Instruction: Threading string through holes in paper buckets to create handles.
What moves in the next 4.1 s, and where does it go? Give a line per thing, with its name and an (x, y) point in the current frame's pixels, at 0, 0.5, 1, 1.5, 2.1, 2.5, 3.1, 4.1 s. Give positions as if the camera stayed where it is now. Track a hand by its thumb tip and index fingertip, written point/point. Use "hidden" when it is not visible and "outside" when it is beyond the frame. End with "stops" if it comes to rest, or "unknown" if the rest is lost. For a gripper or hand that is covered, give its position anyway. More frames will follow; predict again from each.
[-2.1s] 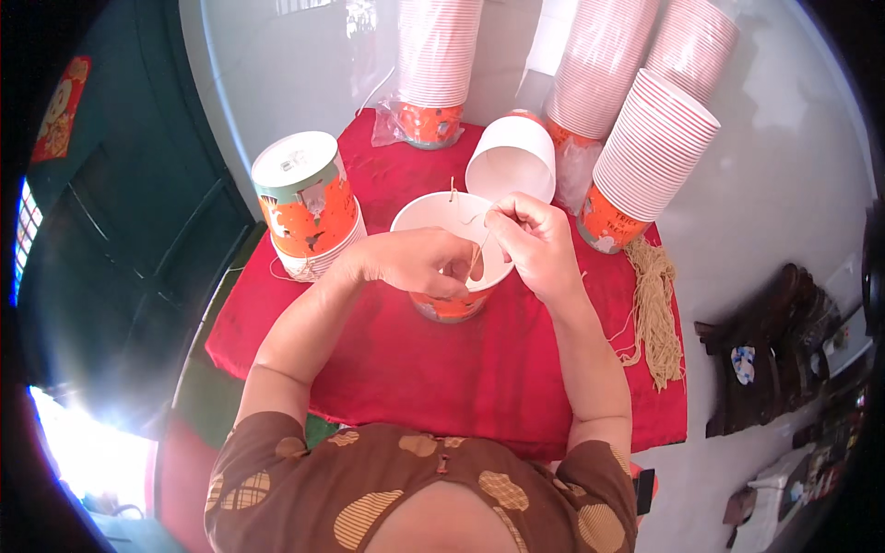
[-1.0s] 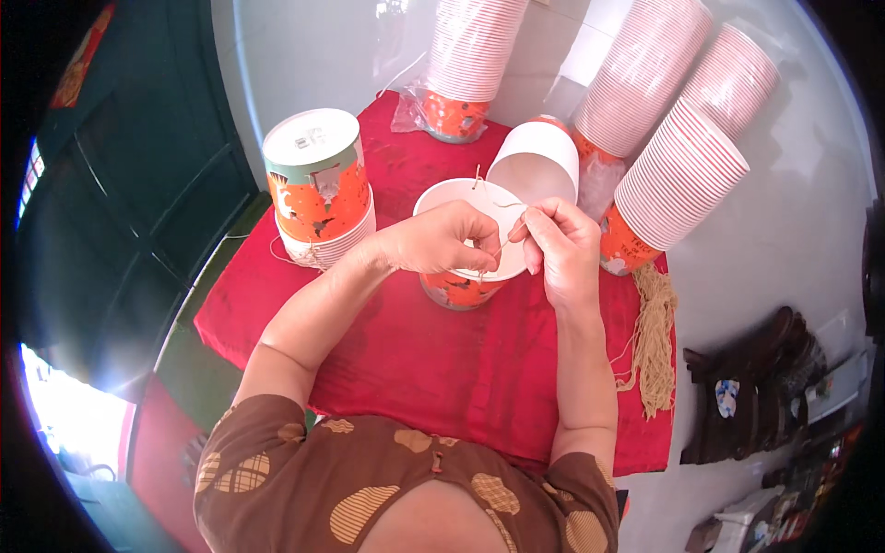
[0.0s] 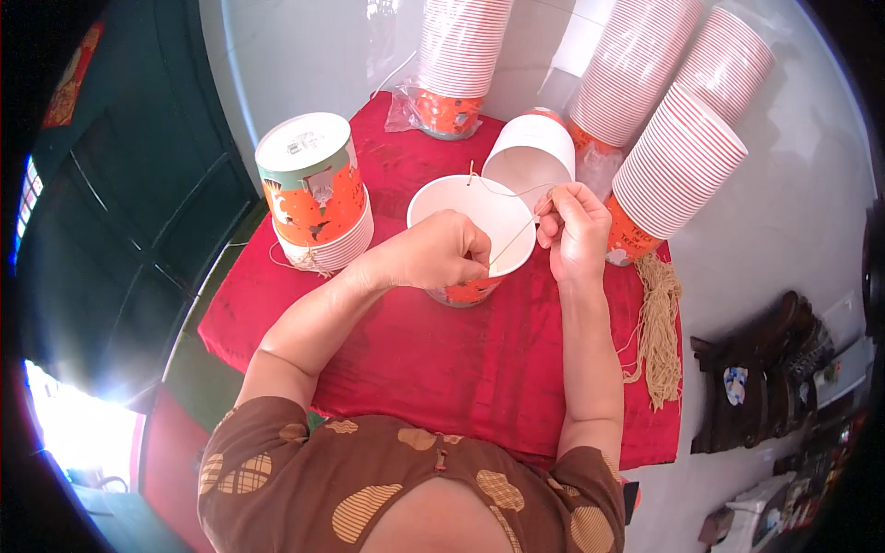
tan piece of string: (532, 218) (541, 217) (553, 220) (505, 267) (486, 265) (504, 249) (496, 253) (494, 263)
left hand: (477, 274)/(475, 274) (472, 272)/(460, 273) (469, 272)/(468, 264) (467, 276)/(469, 263) (471, 271)/(472, 265) (496, 256)/(494, 252) (473, 255)/(485, 252) (475, 267)/(478, 261)
right hand: (557, 189)/(551, 198) (566, 187)/(561, 195) (574, 192)/(566, 199) (503, 278)/(510, 262) (497, 266)/(504, 263) (515, 248)/(520, 243) (516, 245)/(511, 232) (514, 259)/(511, 259)

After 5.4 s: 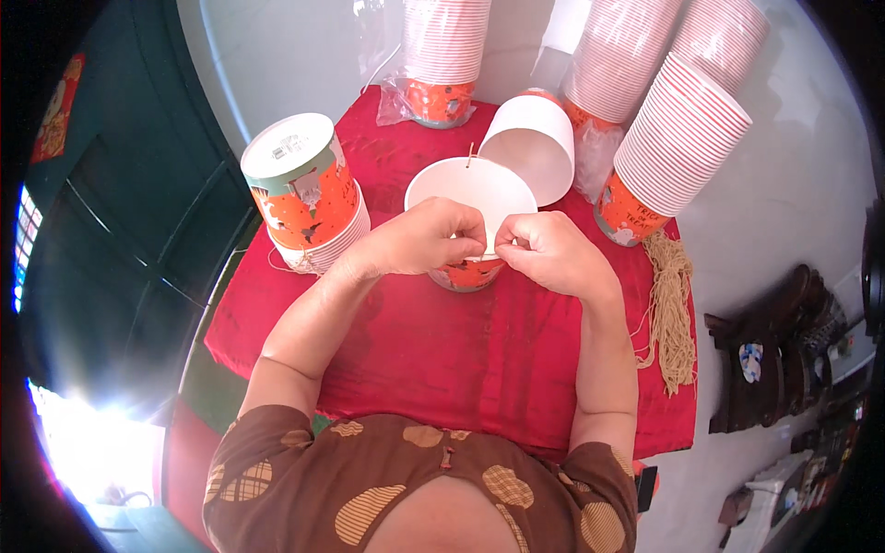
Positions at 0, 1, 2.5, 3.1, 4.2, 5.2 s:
orange Halloween paper bucket: (470, 221) (466, 220) (471, 220) (470, 219) (467, 110) (464, 110)
tan piece of string: (492, 252) (466, 251) (490, 250) (485, 246) (542, 160) (516, 190)
left hand: (472, 249)/(474, 252) (461, 244)/(460, 241) (469, 260)/(464, 255) (441, 181)/(438, 172) (382, 115)/(389, 129) (387, 118)/(389, 132)
right hand: (505, 248)/(508, 248) (477, 254)/(479, 256) (507, 239)/(506, 242) (501, 249)/(504, 241) (500, 207)/(511, 196) (520, 194)/(537, 201)

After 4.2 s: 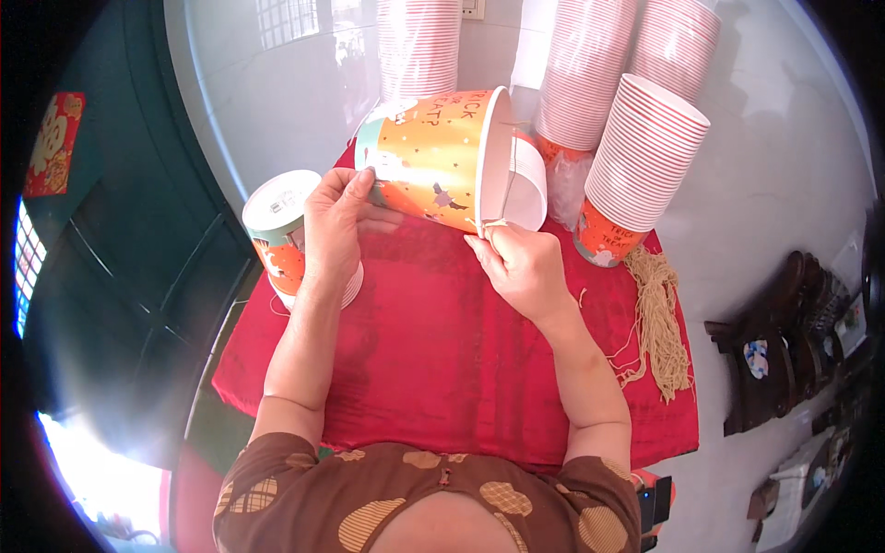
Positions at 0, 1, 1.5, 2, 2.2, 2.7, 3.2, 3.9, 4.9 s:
orange Halloween paper bucket: (437, 159) (434, 160) (435, 159) (449, 187) (461, 202) (463, 210) (432, 176) (444, 181) (405, 193)
tan piece of string: (507, 196) (486, 226) (489, 222) (509, 248) (522, 270) (489, 312) (480, 256) (475, 267) (444, 286)
left hand: (364, 170)/(372, 182) (368, 173)/(371, 184) (372, 174)/(372, 186) (353, 173)/(363, 185) (362, 178)/(372, 190) (363, 179)/(372, 196) (361, 171)/(363, 186) (371, 177)/(370, 190) (332, 188)/(320, 204)
right hand: (474, 243)/(483, 232) (490, 230)/(504, 234) (498, 227)/(506, 237) (572, 185)/(572, 178) (562, 184)/(571, 172) (556, 195)/(555, 198) (508, 246)/(500, 234) (478, 266)/(490, 256) (523, 233)/(515, 226)

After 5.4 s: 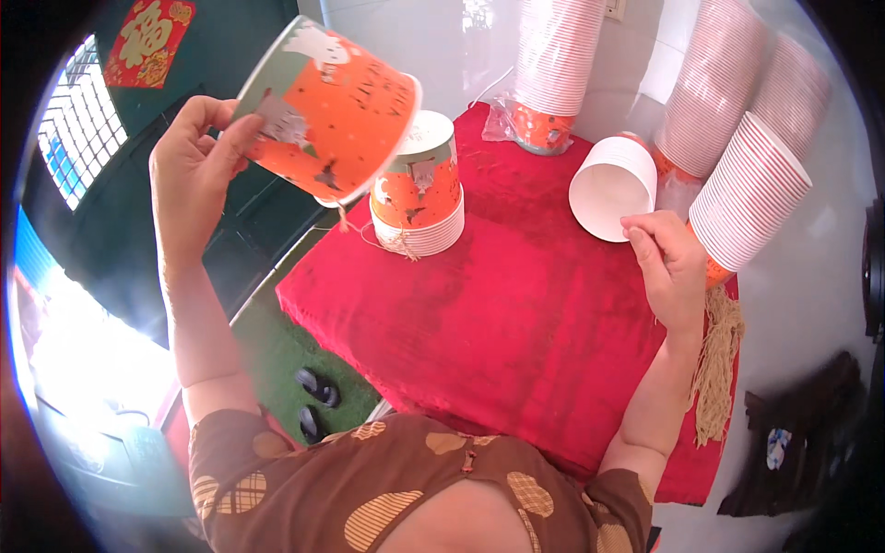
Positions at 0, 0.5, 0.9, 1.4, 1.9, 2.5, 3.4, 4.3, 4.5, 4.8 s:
orange Halloween paper bucket: (329, 113) (342, 111) (388, 118) (406, 136) (410, 142) (416, 156) (419, 160) stops
tan piece of string: (343, 217) (342, 188) (379, 194) (386, 204) (392, 208) (393, 219) (394, 221) (399, 225) stops
left hand: (255, 120)/(248, 124) (291, 108)/(283, 110) (347, 106)/(334, 104) (386, 123)/(360, 119) (396, 130)/(372, 119) (410, 137)/(383, 127) (407, 142)/(382, 131) (407, 150)/(385, 138) stops
right hand: (635, 231)/(632, 223) (607, 239)/(604, 233) (515, 275)/(520, 277) (508, 290)/(512, 292) stops

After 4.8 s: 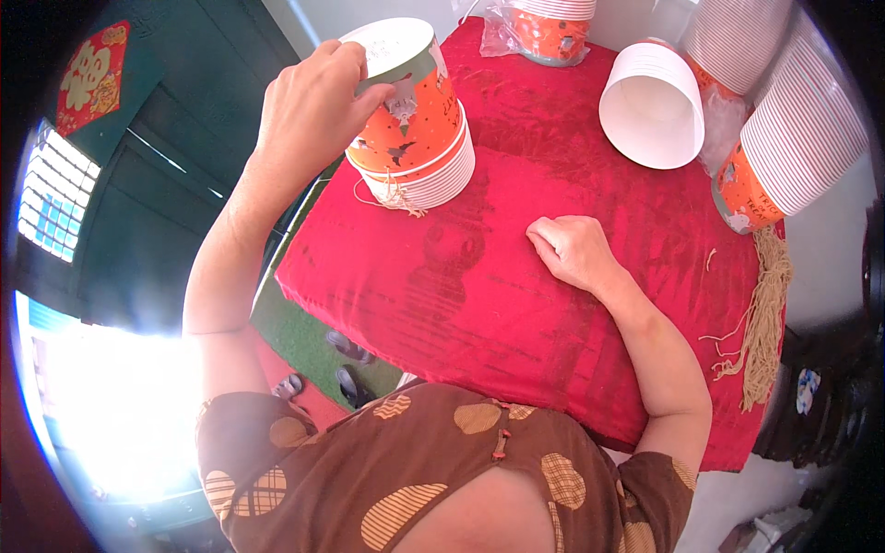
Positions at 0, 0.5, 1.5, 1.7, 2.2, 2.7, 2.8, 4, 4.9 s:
left hand: (385, 89)/(349, 82) (383, 87)/(350, 81) (387, 90)/(353, 85) (389, 91)/(356, 86) (390, 99)/(361, 82) (395, 100)/(365, 94) (393, 101)/(363, 95) (592, 129)/(584, 127) (601, 152)/(607, 130)
right hand: (534, 235)/(540, 237) (533, 236)/(540, 237) (533, 236)/(542, 239) (532, 236)/(544, 239) (534, 236)/(542, 238) (532, 234)/(543, 237) (532, 234)/(542, 237) (677, 166)/(688, 165) (686, 168)/(691, 174)

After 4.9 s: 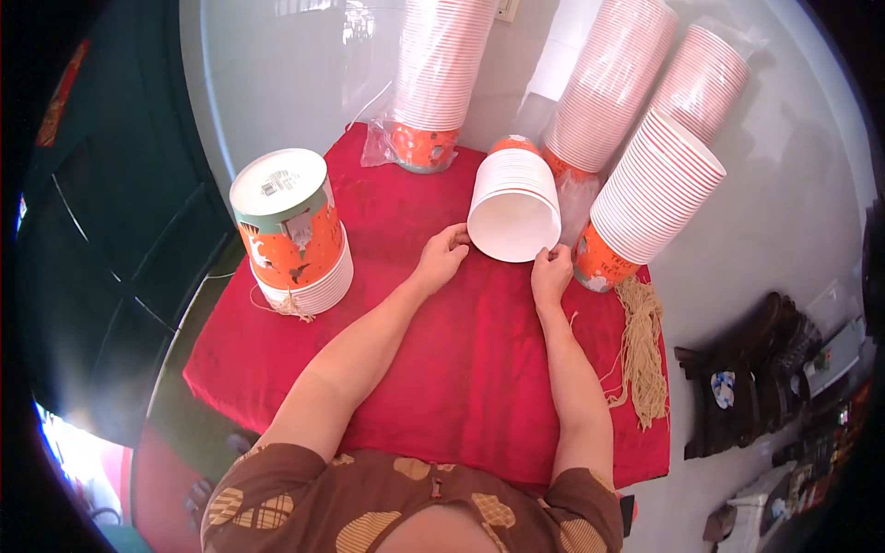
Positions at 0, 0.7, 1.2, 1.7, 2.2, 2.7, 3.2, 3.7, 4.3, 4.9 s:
orange Halloween paper bucket: (514, 216) (519, 256) (507, 300) (484, 279) (446, 262) (421, 280) (417, 279) (426, 279) (396, 277) (449, 280)
tan piece of string: (614, 366) (614, 366) (614, 366) (614, 366) (597, 381) (568, 352) (545, 351) (549, 353) (555, 356) (561, 350)
left hand: (465, 248)/(470, 228) (469, 193)/(472, 180) (452, 293)/(453, 287) (404, 291)/(417, 289) (414, 321)/(425, 306) (424, 342)/(425, 331) (430, 338)/(426, 336) (425, 334)/(416, 339) (405, 339)/(404, 313) (428, 351)/(428, 348)
right hand: (545, 248)/(550, 252) (554, 284)/(545, 272) (561, 276)/(546, 284) (587, 325)/(584, 325) (580, 383)/(588, 377) (497, 377)/(503, 373) (451, 354)/(458, 352) (443, 358)/(450, 357) (459, 348)/(463, 349) (454, 364)/(465, 368)

